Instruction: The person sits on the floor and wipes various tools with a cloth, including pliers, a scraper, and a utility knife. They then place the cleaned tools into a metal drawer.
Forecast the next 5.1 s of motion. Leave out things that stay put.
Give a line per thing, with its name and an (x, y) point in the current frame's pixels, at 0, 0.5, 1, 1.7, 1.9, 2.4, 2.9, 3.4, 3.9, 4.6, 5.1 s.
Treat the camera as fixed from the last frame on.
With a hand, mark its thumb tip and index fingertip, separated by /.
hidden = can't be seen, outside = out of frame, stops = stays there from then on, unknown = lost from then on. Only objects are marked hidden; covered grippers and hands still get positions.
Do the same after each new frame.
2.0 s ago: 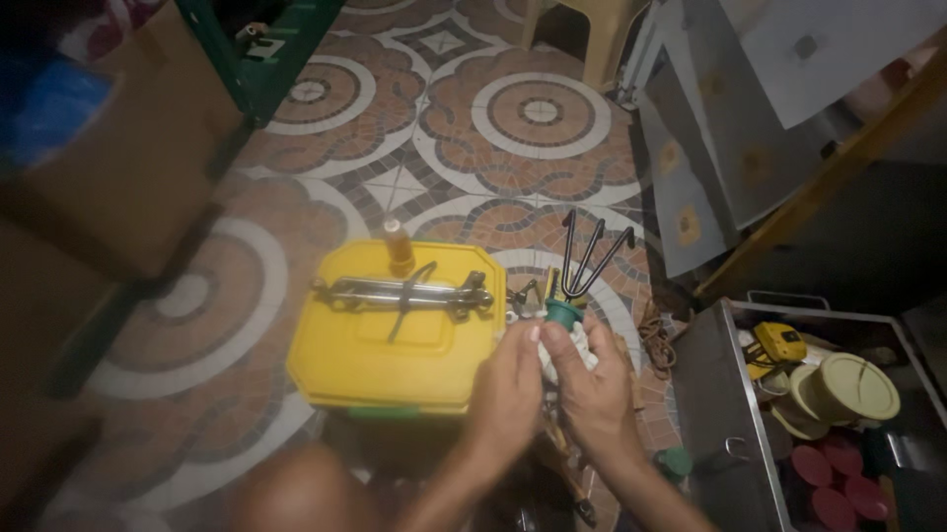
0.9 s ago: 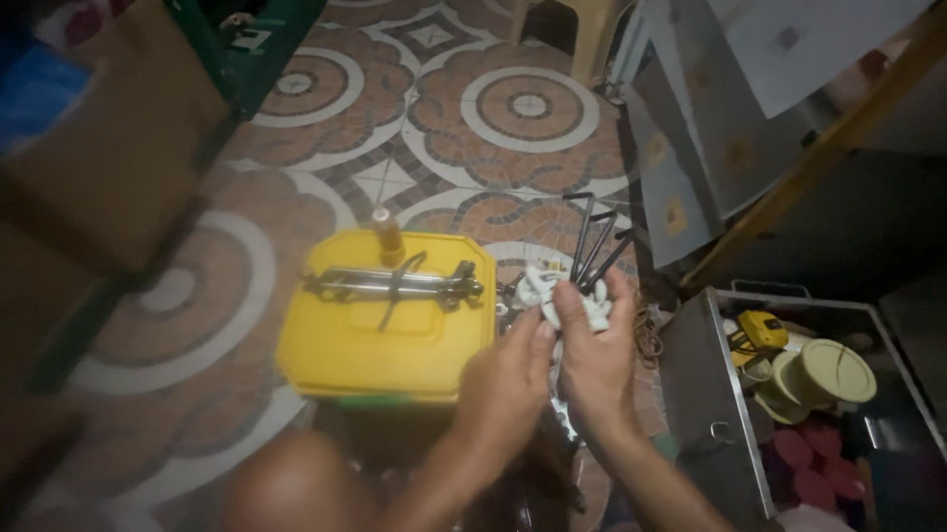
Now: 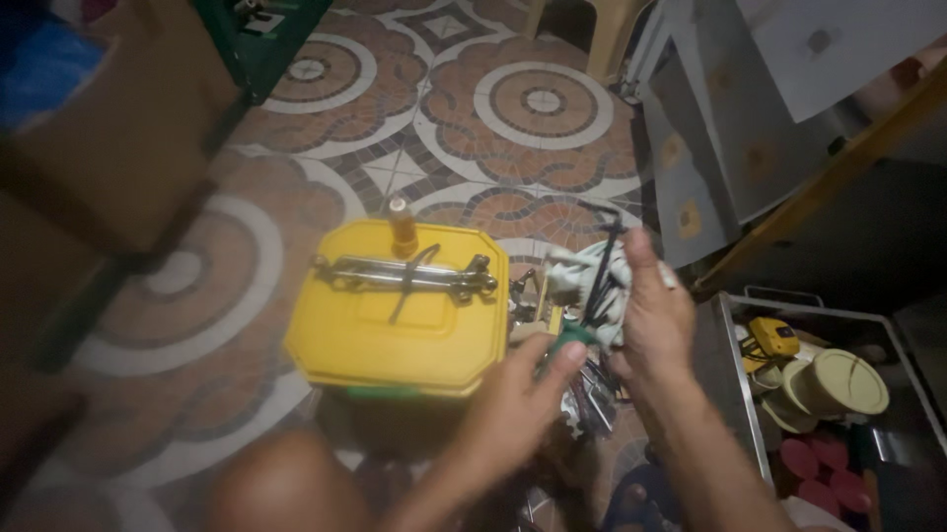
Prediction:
green-handled three-prong hand rake: (579, 332) (564, 335) (562, 348) (557, 352) (554, 348) (539, 313) (505, 336) (515, 357) (557, 403) (619, 438) (611, 425)
white cloth: (595, 287) (572, 306) (685, 224) (617, 258) (624, 253) (625, 201) (625, 220) (550, 288) (591, 332) (636, 417) (664, 378)
left hand: (579, 348)/(571, 357) (561, 351)/(550, 371) (566, 373)/(543, 374) (560, 378)/(532, 369) (560, 372)/(536, 348) (540, 347)/(519, 353) (513, 359)/(487, 360) (522, 384)/(496, 382) (554, 432)/(533, 423) (617, 471)/(588, 443) (600, 456)/(587, 420)
right hand: (642, 234)/(609, 257) (609, 259)/(597, 289) (696, 236)/(702, 228) (592, 275)/(622, 234) (607, 250)/(629, 223) (613, 216)/(631, 186) (620, 245)/(634, 224) (555, 331)/(548, 291) (600, 385)/(593, 344) (641, 472)/(638, 420) (659, 431)/(657, 383)

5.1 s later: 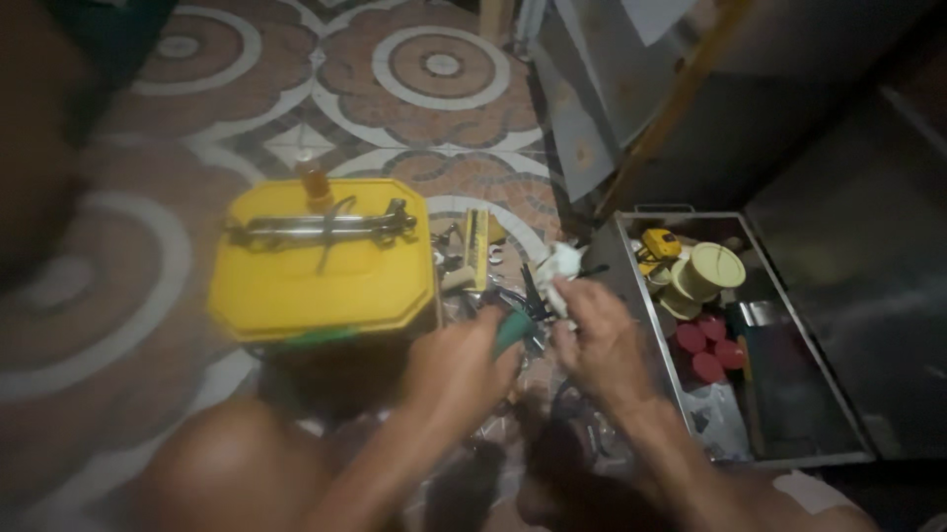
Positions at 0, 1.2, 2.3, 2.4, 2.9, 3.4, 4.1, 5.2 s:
green-handled three-prong hand rake: (519, 322) (504, 338) (428, 344) (431, 342) (431, 352) (451, 363) (478, 380) (476, 384)
white cloth: (558, 275) (516, 336) (483, 385) (473, 375) (455, 388) (487, 383) (532, 279) (596, 298)
left hand: (513, 349)/(499, 323) (460, 327)/(447, 322) (408, 297)/(430, 312) (417, 302)/(439, 319) (432, 323)/(434, 329) (462, 340)/(471, 341) (491, 390)/(487, 373) (494, 400)/(496, 380)
right hand: (560, 321)/(552, 280) (499, 336)/(509, 314) (506, 374)/(486, 361) (489, 366)/(474, 350) (440, 408)/(459, 371) (491, 379)/(501, 364) (534, 280)/(542, 270) (627, 283)/(616, 280)

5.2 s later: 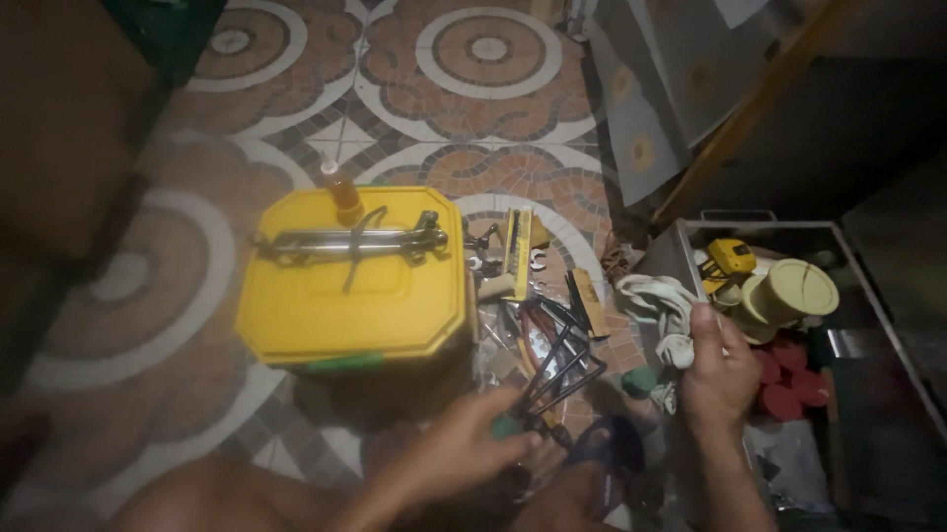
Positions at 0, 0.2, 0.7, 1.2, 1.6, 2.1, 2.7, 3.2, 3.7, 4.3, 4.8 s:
green-handled three-prong hand rake: (516, 420) (524, 427) (521, 418) (503, 385) (504, 385) (507, 371) (453, 374) (454, 372) (437, 368) (447, 364) (441, 346)
white cloth: (663, 325) (612, 345) (601, 369) (620, 367) (488, 383) (512, 377) (491, 403) (566, 404) (505, 399) (529, 401) (543, 400)
left hand: (536, 442)/(540, 416) (549, 449)/(552, 418) (549, 445)/(519, 402) (500, 373)/(508, 391) (488, 373)/(492, 381) (509, 376)/(489, 371) (456, 340)/(449, 339) (449, 333)/(441, 322) (423, 328)/(413, 313) (437, 327)/(448, 348) (473, 345)/(467, 326)
right hand: (703, 311)/(688, 305) (638, 324)/(627, 311) (641, 323)/(590, 326) (668, 345)/(618, 330) (548, 383)/(528, 366) (523, 381)/(529, 344) (473, 447)/(501, 383) (558, 410)/(565, 380) (485, 440)/(511, 387) (493, 434)/(515, 388) (531, 391)/(528, 386)

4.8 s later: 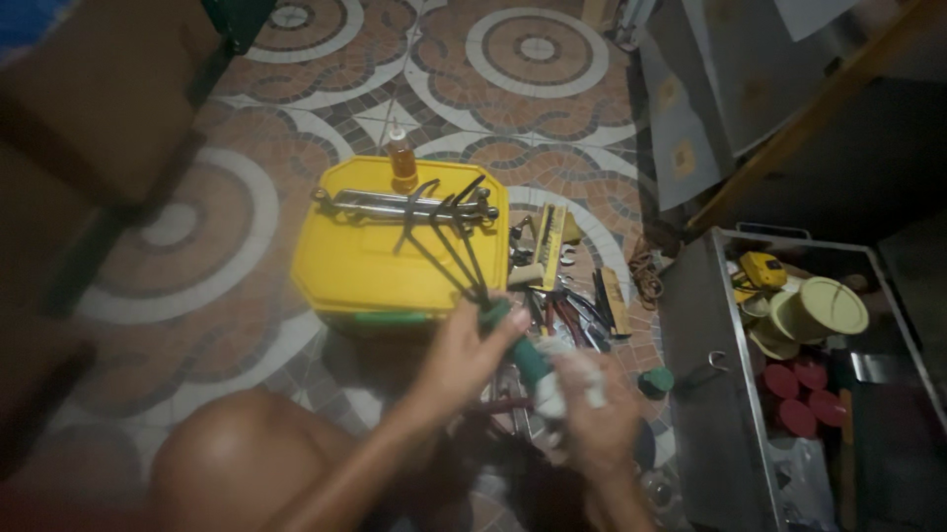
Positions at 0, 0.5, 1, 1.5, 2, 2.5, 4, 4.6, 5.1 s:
green-handled three-prong hand rake: (491, 310) (461, 300) (480, 323) (609, 293) (882, 296) outside (828, 434) (851, 411) (851, 411)
white cloth: (568, 384) (537, 369) (541, 395) stops
left hand: (524, 311)/(516, 297) (488, 298)/(482, 284) (514, 323)/(499, 312) (574, 302)/(569, 283) (713, 341)/(692, 289) (782, 461)/(790, 427) (666, 504)/(682, 472) (729, 462)/(776, 437) (741, 460)/(788, 432)
right hand: (567, 366)/(562, 363) (529, 372)/(546, 354) (553, 364)/(582, 336) (580, 373)/(569, 281) (722, 339)/(754, 286) (835, 454)/(858, 451) (760, 483)/(764, 473) (740, 458)/(748, 431) (774, 447)/(776, 435)

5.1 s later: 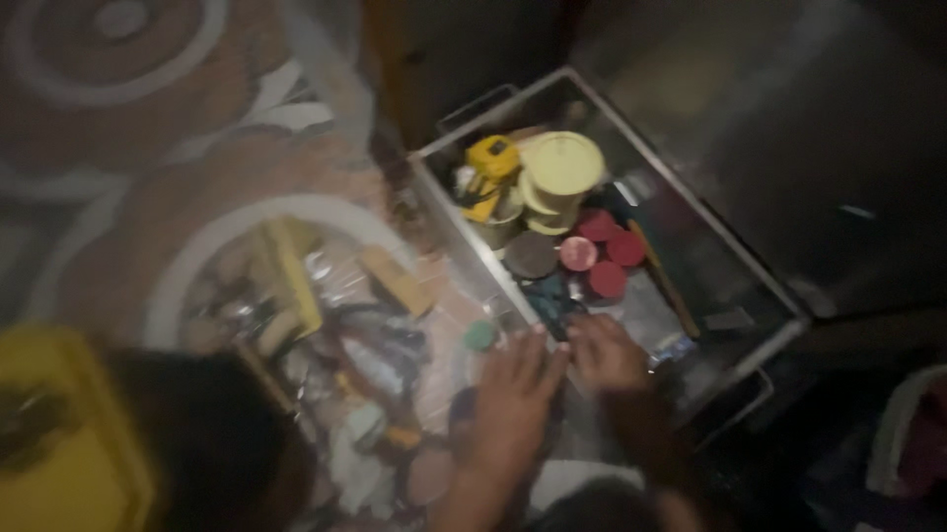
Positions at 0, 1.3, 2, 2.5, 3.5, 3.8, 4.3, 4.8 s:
small green-lidded jar: (479, 337) hidden (516, 337) (668, 285) (634, 272) stops
left hand: (543, 396)/(564, 340) (437, 433)/(435, 409) (503, 411)/(512, 361) (559, 409)/(570, 360) (535, 405)/(564, 359) (537, 415)/(570, 357) (439, 454)/(443, 426) (435, 458)/(440, 430)
right hand: (577, 333)/(575, 315) (476, 361)/(465, 336) (513, 364)/(516, 316) (646, 296)/(678, 270) (624, 282)/(641, 280) (641, 287)/(649, 285) (553, 369)/(556, 367) (526, 435)/(513, 393)

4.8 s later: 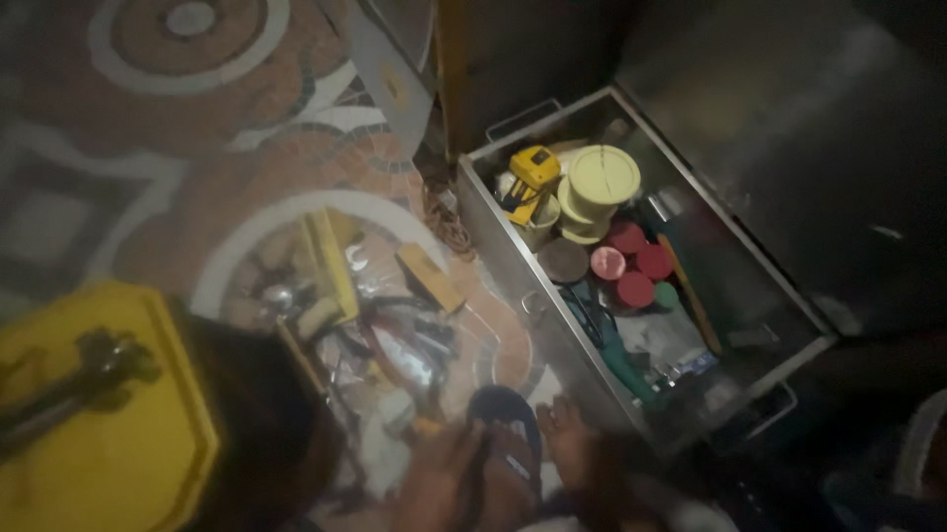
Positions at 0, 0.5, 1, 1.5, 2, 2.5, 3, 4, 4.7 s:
small clear glass jar: hidden hidden hidden (701, 352) (635, 279) (637, 279) (631, 282) hidden hidden
left hand: (474, 454)/(480, 426) (515, 434)/(519, 392) (511, 423)/(528, 387) (557, 400)/(578, 354) (558, 391)/(582, 347) (551, 400)/(573, 360) (565, 408)/(578, 365) (427, 464)/(425, 449) (316, 511)/(318, 499)
right hand: (553, 447)/(543, 405) (554, 442)/(556, 426) (552, 462)/(559, 445) (676, 344)/(700, 333) (646, 281)/(650, 274) (626, 291)/(645, 275) (618, 304)/(634, 288) (622, 300)/(640, 273) (397, 335)/(419, 301)

